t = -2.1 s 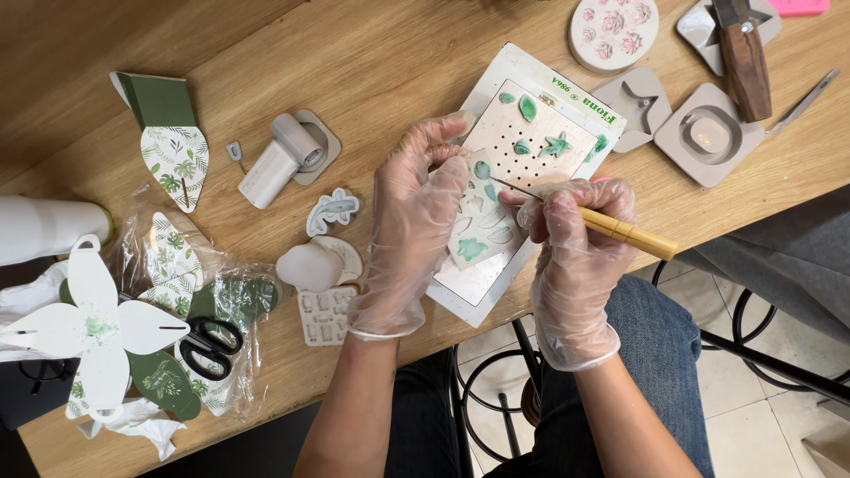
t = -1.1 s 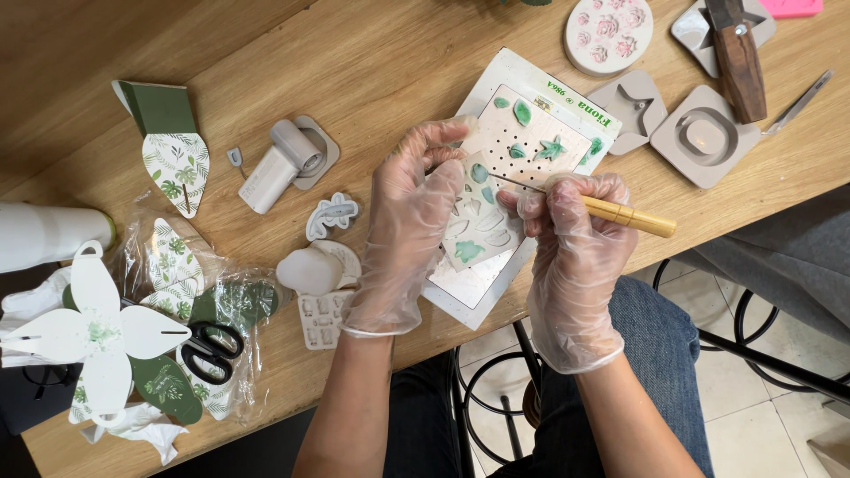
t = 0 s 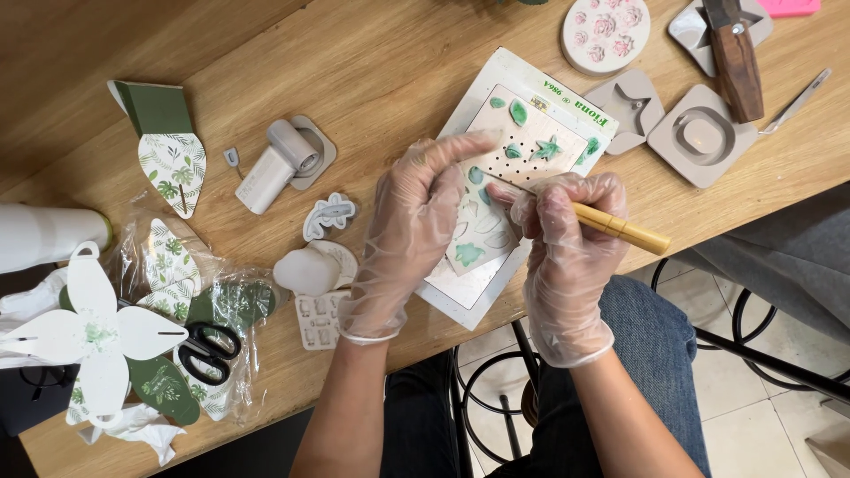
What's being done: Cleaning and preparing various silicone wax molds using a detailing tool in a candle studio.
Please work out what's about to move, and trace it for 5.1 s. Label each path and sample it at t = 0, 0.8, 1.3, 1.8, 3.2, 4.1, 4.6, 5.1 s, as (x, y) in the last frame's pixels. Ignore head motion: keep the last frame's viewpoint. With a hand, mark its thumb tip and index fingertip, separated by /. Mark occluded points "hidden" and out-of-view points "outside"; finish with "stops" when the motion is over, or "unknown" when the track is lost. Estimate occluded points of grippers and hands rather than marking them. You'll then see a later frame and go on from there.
white silicone leaf mold: (475, 223) (470, 230) (470, 232) (470, 234) (451, 237) (458, 219) stops
wooden-handled needle detailing tool: (587, 215) (565, 238) (553, 248) (565, 226) (589, 221) (579, 229) (580, 216) (577, 210)
green oval wax leaf: (475, 175) (476, 180) (478, 178) hidden (493, 144) stops
narrow green wax leaf: (483, 197) (480, 202) (481, 204) (472, 206) (459, 213) (460, 194) stops
green maple-shaped wax leaf: (467, 254) (461, 259) (459, 260) (458, 263) (459, 270) (480, 247) stops
left hand: (459, 177)/(491, 144) (458, 176)/(481, 164) (466, 174)/(481, 167) (446, 187)/(459, 168) (447, 212)/(447, 165) (440, 183)/(437, 155) (446, 185)/(442, 147) (445, 184)/(449, 147)
right hand: (550, 194)/(570, 201) (519, 217)/(546, 228) (513, 203)/(524, 221) (535, 190)/(541, 207) (552, 185)/(558, 198) (538, 202)/(542, 212) (543, 194)/(551, 208) (544, 198)/(557, 200)

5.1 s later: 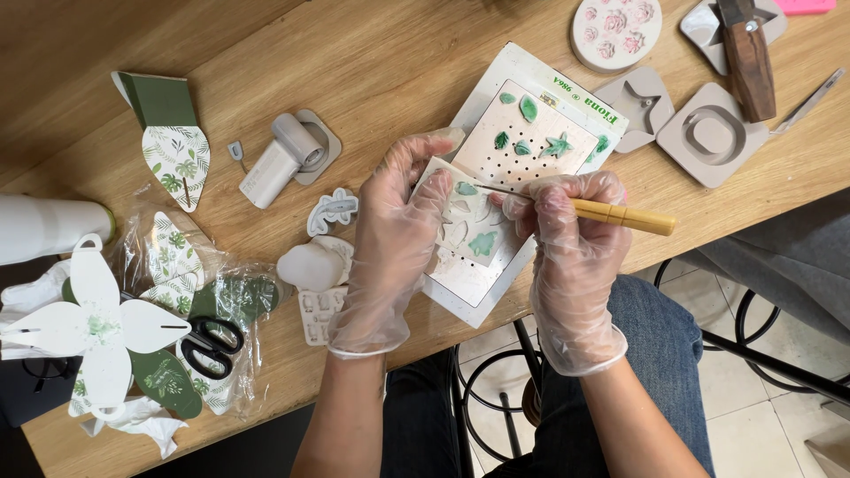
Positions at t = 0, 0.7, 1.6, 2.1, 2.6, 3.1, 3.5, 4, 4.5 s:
white silicone leaf mold: (462, 215) (463, 214) (461, 213) (460, 212) (461, 213) (460, 220) (464, 221) (511, 223) (511, 223)
wooden-handled needle detailing tool: (584, 208) (585, 205) (585, 198) (585, 196) (586, 199) (573, 202) (575, 205) (723, 190) (719, 186)
left hand: (450, 180)/(454, 142) (451, 181)/(455, 141) (450, 180)/(454, 142) (448, 177)/(458, 143) (449, 179)/(458, 147) (457, 202)/(477, 141) (463, 196)/(476, 167) (475, 168)/(483, 156) (477, 138)/(468, 113)
right hand: (550, 196)/(563, 198) (544, 190)/(562, 195) (554, 181)/(561, 191) (555, 181)/(569, 189) (552, 184)/(566, 192) (533, 191)/(546, 194) (537, 196)/(554, 198) (703, 158)/(698, 171) (701, 157)/(695, 167)

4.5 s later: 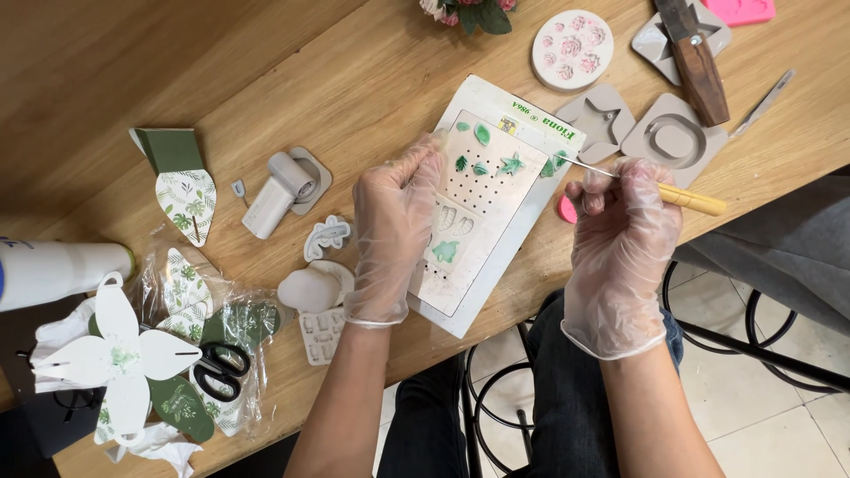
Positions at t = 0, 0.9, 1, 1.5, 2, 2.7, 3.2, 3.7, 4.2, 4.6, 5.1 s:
white silicone leaf mold: (445, 235) (445, 235) (445, 235) (414, 247) (383, 266) (380, 264) (380, 265) (373, 259) (369, 259) (368, 262) (374, 272)
wooden-handled needle detailing tool: (657, 190) (649, 190) (653, 192) (658, 191) (584, 233) (573, 241) (553, 255) (543, 255) (543, 252) (554, 268) (490, 270)
green maple-shaped wax leaf: (445, 251) (450, 256) (451, 257) (454, 260) (438, 236) (418, 221) (424, 236) (414, 235) (410, 239) (405, 240) (400, 252)
left hand: (441, 161)/(433, 139) (458, 199)/(434, 147) (458, 196)/(440, 144) (419, 233)/(402, 172) (402, 257)/(385, 244) (410, 250)/(407, 222) (412, 244)/(403, 188) (422, 232)/(413, 184) (423, 237)/(414, 182) (420, 237)/(406, 188) (418, 251)/(401, 200)
right hand: (638, 164)/(635, 174) (630, 166)/(628, 174) (633, 166)/(631, 172) (636, 176)/(649, 161) (562, 218)/(564, 217) (553, 218)/(553, 217) (525, 240)/(548, 244) (511, 238)/(534, 247) (515, 237)/(533, 245) (519, 244)/(537, 239) (436, 270)/(459, 238)

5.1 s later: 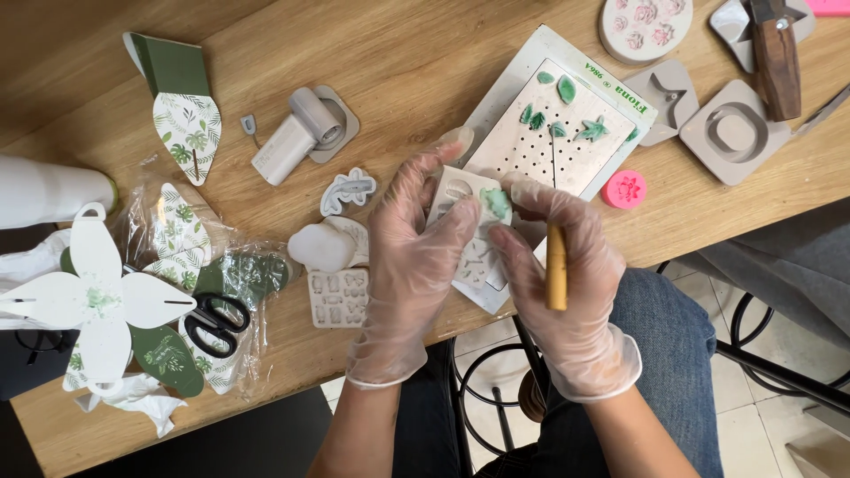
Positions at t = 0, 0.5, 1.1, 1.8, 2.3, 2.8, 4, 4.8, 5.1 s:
white silicone leaf mold: (471, 223) (474, 226) (481, 227) (460, 218) (463, 221) (482, 225) (91, 410) (109, 345) (112, 341)
wooden-handled needle detailing tool: (555, 239) (567, 218) (593, 210) (613, 227) (585, 237) (561, 235) (120, 335) (124, 260) (135, 275)
green maple-shaped wax leaf: (497, 202) (505, 201) (525, 195) (544, 182) (544, 182) (544, 182) (544, 182) hidden hidden
left hand: (480, 209)/(463, 148) (487, 219)/(473, 154) (487, 219)/(473, 157) (461, 199)/(441, 145) (466, 200)/(451, 147) (491, 210)/(469, 149) (49, 403)/outside (87, 337)/(73, 317) (88, 331)/(72, 312)
right hand: (489, 234)/(526, 199) (509, 225)/(537, 187) (534, 208)/(562, 181) (560, 186)/(595, 167) (555, 223)/(554, 207) (502, 213)/(532, 191) (102, 357)/(75, 332) (126, 279)/(107, 270) (130, 283)/(101, 280)

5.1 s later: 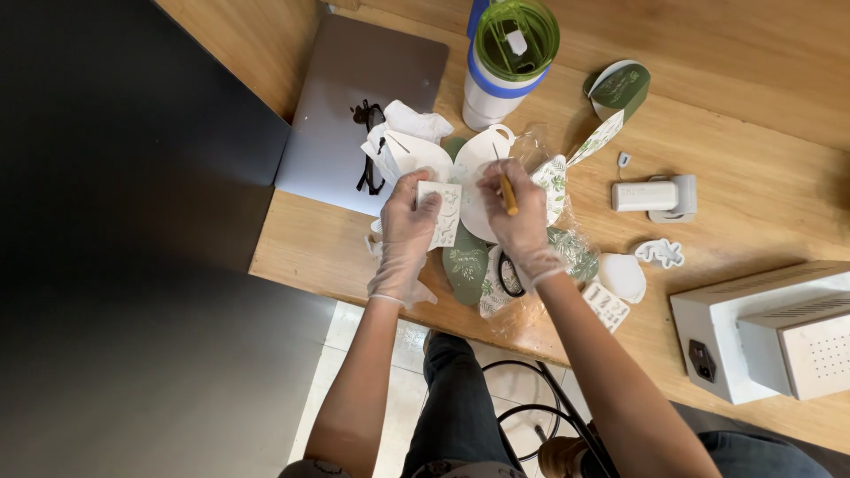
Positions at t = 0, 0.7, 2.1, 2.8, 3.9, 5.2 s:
white silicone leaf mold: (440, 214) (460, 200) (452, 203) (464, 202) (478, 223) (435, 213)
wooden-handled needle detailing tool: (506, 187) (503, 193) (507, 189) (504, 195) (523, 211) (495, 185)
left hand: (436, 194)/(431, 170) (465, 202)/(462, 163) (451, 186)/(446, 158) (449, 183)/(448, 155) (484, 191)/(490, 184) (451, 174)/(439, 177)
right hand: (484, 185)/(480, 171) (476, 191)/(481, 171) (486, 181)/(502, 174) (480, 193)/(481, 175) (500, 201)/(491, 194) (473, 183)/(473, 176)

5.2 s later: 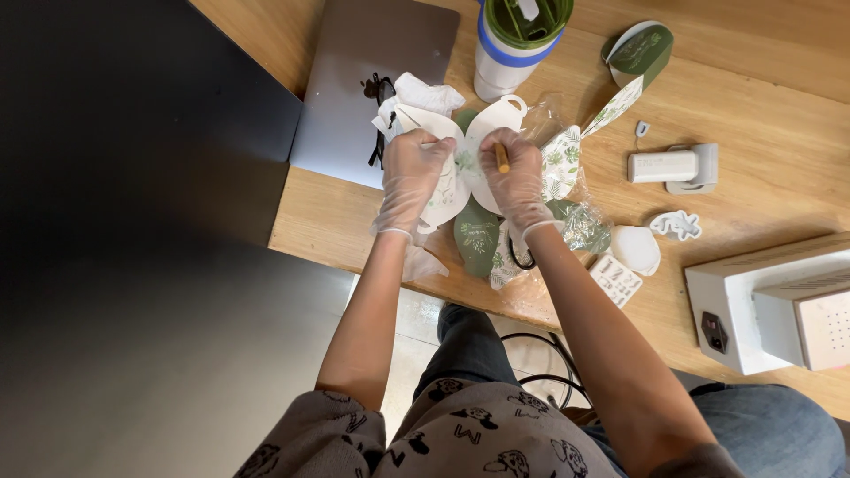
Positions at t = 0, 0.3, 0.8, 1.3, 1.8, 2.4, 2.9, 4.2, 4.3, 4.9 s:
white silicone leaf mold: (441, 183) (432, 184) (474, 181) (484, 169) (485, 179) (496, 223) (506, 228) (460, 214) (458, 211) (446, 189)
wooden-handled needle detailing tool: (501, 155) (502, 158) (526, 183) (562, 193) (563, 193) (579, 211) (593, 211) (525, 201) (519, 198) (530, 201)
left hand: (457, 143)/(446, 148) (439, 141)/(433, 148) (457, 153)/(458, 145) (473, 173)/(462, 131) (480, 189)/(460, 154) (514, 219)/(516, 196) (519, 223)/(520, 197) (466, 189)/(467, 183) (466, 184)/(467, 180) (470, 162)/(461, 160)
right hand: (479, 154)/(479, 146) (491, 150)/(479, 142) (494, 172)/(489, 166) (531, 194)/(513, 184) (533, 192)/(526, 180) (538, 208)/(525, 211) (542, 195)/(541, 209) (485, 188)/(479, 196) (481, 183)/(478, 192) (506, 185)/(498, 175)

